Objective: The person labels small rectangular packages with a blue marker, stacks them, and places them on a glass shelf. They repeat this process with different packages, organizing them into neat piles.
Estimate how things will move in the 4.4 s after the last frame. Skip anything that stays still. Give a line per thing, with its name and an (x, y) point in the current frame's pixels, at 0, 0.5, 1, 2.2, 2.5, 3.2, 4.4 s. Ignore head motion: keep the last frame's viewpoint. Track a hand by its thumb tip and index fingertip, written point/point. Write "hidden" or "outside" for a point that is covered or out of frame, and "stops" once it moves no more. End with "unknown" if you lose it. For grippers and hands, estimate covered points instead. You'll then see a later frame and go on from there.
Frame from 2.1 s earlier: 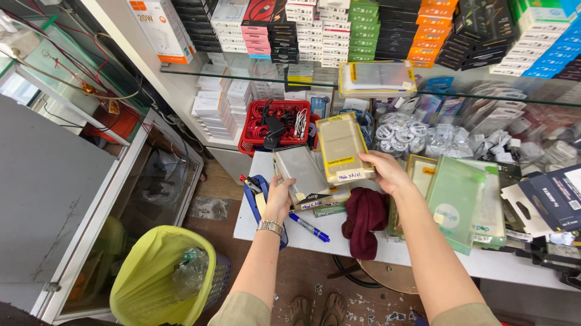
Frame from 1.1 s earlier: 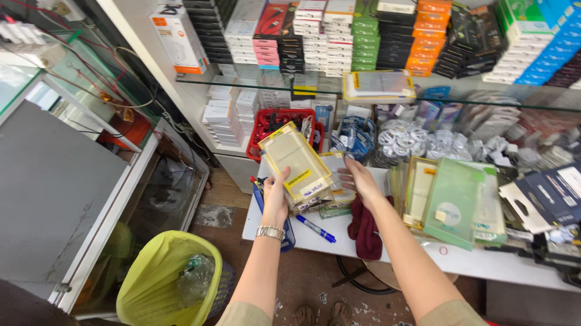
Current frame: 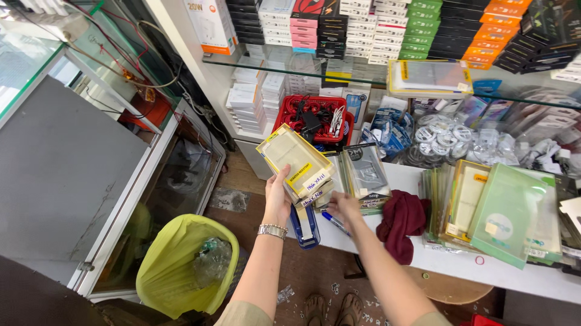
yellow-edged phone case box: (294, 163) (302, 160) (321, 165) (321, 163) (339, 162) (359, 178) (473, 317)
yellow-edged phone case box: (311, 195) (317, 197) (329, 199) (355, 172) (362, 156) (363, 215) outside
clear phone case box with black trim: (365, 170) (365, 170) (361, 164) hidden hidden (327, 178) (327, 178)
left hand: (286, 166)/(286, 168) (293, 166)/(293, 166) (307, 167)/(312, 170) (313, 168)/(307, 166) (330, 167)/(325, 164) (346, 174)/(342, 170) (455, 294)/(456, 294)
right hand: (334, 192)/(333, 195) (342, 198)/(346, 199) (347, 196)/(370, 168) (365, 182)/(366, 181) (370, 176)/(364, 167) (374, 181)/(375, 162) outside

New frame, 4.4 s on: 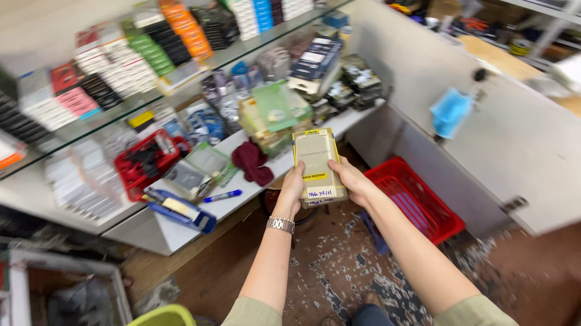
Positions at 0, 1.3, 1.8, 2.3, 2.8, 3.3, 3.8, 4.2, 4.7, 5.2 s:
yellow-edged phone case box: (318, 163) outside outside outside outside outside outside outside stops
yellow-edged phone case box: (322, 200) outside outside outside outside outside outside outside hidden hidden
left hand: (301, 162)/(308, 164) outside outside outside outside (578, 79)/(574, 85) (572, 79)/(577, 89) outside outside outside
right hand: (330, 162)/(329, 157) outside outside outside outside outside outside outside outside outside

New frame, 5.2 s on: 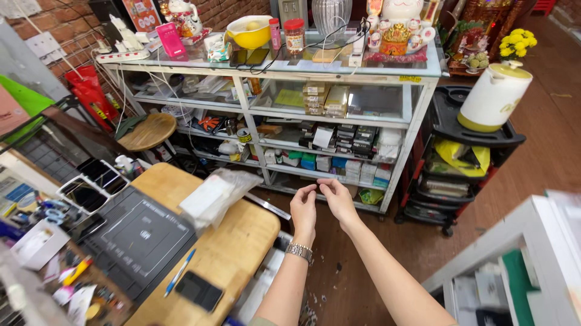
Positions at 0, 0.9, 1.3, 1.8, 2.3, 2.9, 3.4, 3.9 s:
left hand: (313, 191)/(315, 187) (243, 324)/(248, 315) outside outside outside outside outside outside
right hand: (322, 186)/(319, 182) (262, 324)/(259, 311) outside outside outside outside outside outside

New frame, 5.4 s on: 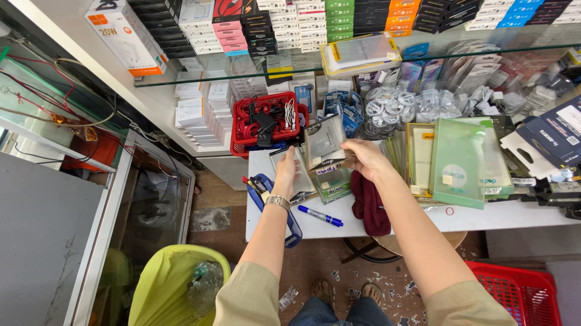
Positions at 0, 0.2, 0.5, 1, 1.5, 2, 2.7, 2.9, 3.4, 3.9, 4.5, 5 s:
clear phone case box with black trim: (325, 142) (329, 152) (335, 160) (325, 151) (328, 128) (361, 129) (353, 183) (359, 188) (401, 221) (431, 292) outside outside
clear phone case box with black trim: (296, 173) (291, 172) (289, 178) (293, 169) (298, 151) (303, 142) (346, 154) (359, 163) (409, 199) (456, 273) outside outside
left hand: (293, 151)/(293, 156) (297, 168)/(274, 166) (295, 179)/(263, 177) (293, 168)/(285, 169) (290, 145)/(290, 147) (288, 138)/(292, 137) (332, 143)/(328, 140) (341, 147)/(345, 146) (376, 177)/(380, 173) (426, 238)/(429, 232) outside outside
right hand: (344, 144)/(341, 145) (347, 153)/(345, 154) (353, 160)/(349, 160) (345, 151)/(339, 151) (354, 132)/(350, 134) (386, 134)/(378, 129) (365, 151)/(357, 158) (376, 163)/(367, 167) (431, 200)/(415, 200) (482, 291)/(459, 281) outside outside

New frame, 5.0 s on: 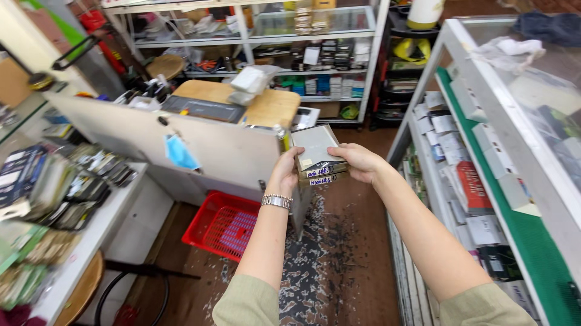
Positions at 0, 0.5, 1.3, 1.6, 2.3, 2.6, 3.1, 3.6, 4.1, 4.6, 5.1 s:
clear phone case box with black trim: (322, 178) (346, 142) (346, 59) (342, 48) (321, 37) (318, 37) (316, 46) (314, 38) (316, 19) stops
clear phone case box with black trim: (318, 150) (345, 117) (346, 43) (340, 33) (321, 29) (318, 29) (315, 39) (314, 33) (316, 14) stops
left hand: (302, 147)/(307, 148) (329, 126)/(333, 126) (336, 67)/(338, 72) (330, 60)/(331, 64) (304, 54)/(306, 54) (303, 53)/(307, 54) (303, 59)/(305, 59) (303, 55)/(302, 56) (310, 49)/(311, 50) (325, 48)/(325, 50) (327, 73)/(329, 75)
right hand: (328, 147)/(322, 152) (355, 126)/(350, 130) (353, 62)/(348, 65) (346, 54)/(343, 56) (327, 44)/(332, 46) (326, 45)/(325, 45) (321, 55)/(323, 56) (322, 48)/(323, 52) (324, 48)/(323, 48) (333, 47)/(330, 47) (342, 71)/(338, 71)

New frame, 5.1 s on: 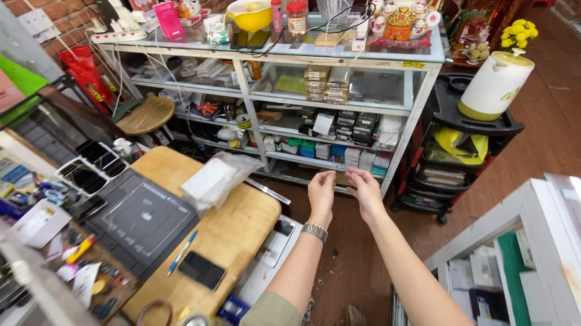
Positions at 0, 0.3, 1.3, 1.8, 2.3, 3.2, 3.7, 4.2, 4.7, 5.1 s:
left hand: (333, 174)/(335, 175) (310, 203)/(314, 201) outside outside outside outside outside outside outside outside
right hand: (354, 174)/(350, 170) (334, 202)/(329, 196) outside outside outside outside outside outside outside outside

